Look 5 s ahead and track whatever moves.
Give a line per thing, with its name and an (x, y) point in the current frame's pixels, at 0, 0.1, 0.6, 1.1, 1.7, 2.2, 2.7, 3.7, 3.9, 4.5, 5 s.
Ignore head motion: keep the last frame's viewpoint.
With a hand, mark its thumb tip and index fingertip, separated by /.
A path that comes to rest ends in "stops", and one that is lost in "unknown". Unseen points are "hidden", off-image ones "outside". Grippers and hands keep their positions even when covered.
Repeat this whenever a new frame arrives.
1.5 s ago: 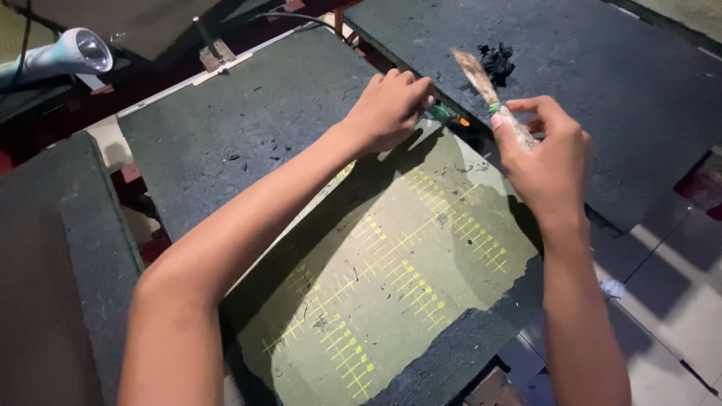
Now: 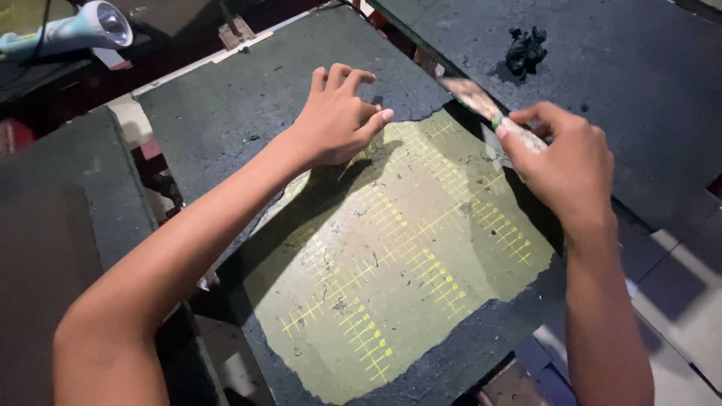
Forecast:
putty knife with wrapped handle: (501, 123) (494, 130) (463, 157) (476, 139) (466, 136) (464, 126) (461, 142) (456, 143) (474, 120) (465, 132) (458, 151)
left hand: (391, 115)/(370, 128) (390, 115)/(360, 130) (433, 160)/(425, 119) (428, 133)/(426, 123) (412, 124)/(415, 124) (406, 117)/(414, 121) (414, 129)/(420, 124) (408, 124)/(416, 122) (411, 96)/(421, 105) (413, 129)/(421, 115) (413, 131)/(407, 118)
right hand: (501, 131)/(511, 124) (496, 138)/(512, 128) (461, 171)/(478, 169) (475, 145)/(462, 108) (445, 129)/(432, 124) (456, 128)/(437, 121) (437, 127)/(432, 119) (433, 114)/(447, 128) (460, 100)/(441, 100) (449, 128)/(438, 121) (435, 116)/(441, 117)

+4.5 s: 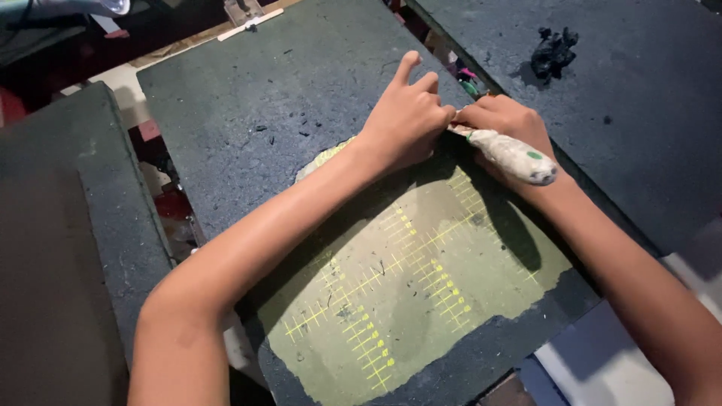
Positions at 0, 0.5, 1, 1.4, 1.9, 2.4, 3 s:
putty knife with wrapped handle: (485, 141) (475, 159) (479, 149) (477, 144) (479, 126) (505, 107) (529, 110)
left hand: (431, 131)/(440, 118) (431, 134)/(424, 120) (440, 108)/(425, 126) (438, 105)/(423, 125) (422, 117)/(434, 110) (445, 71)/(457, 68) (438, 122)/(433, 119)
right hand: (470, 136)/(458, 127) (455, 121)/(461, 122) (469, 122)/(462, 127) (463, 115)/(461, 120) (476, 128)/(456, 114) (474, 66)/(472, 75) (481, 91)/(494, 97)

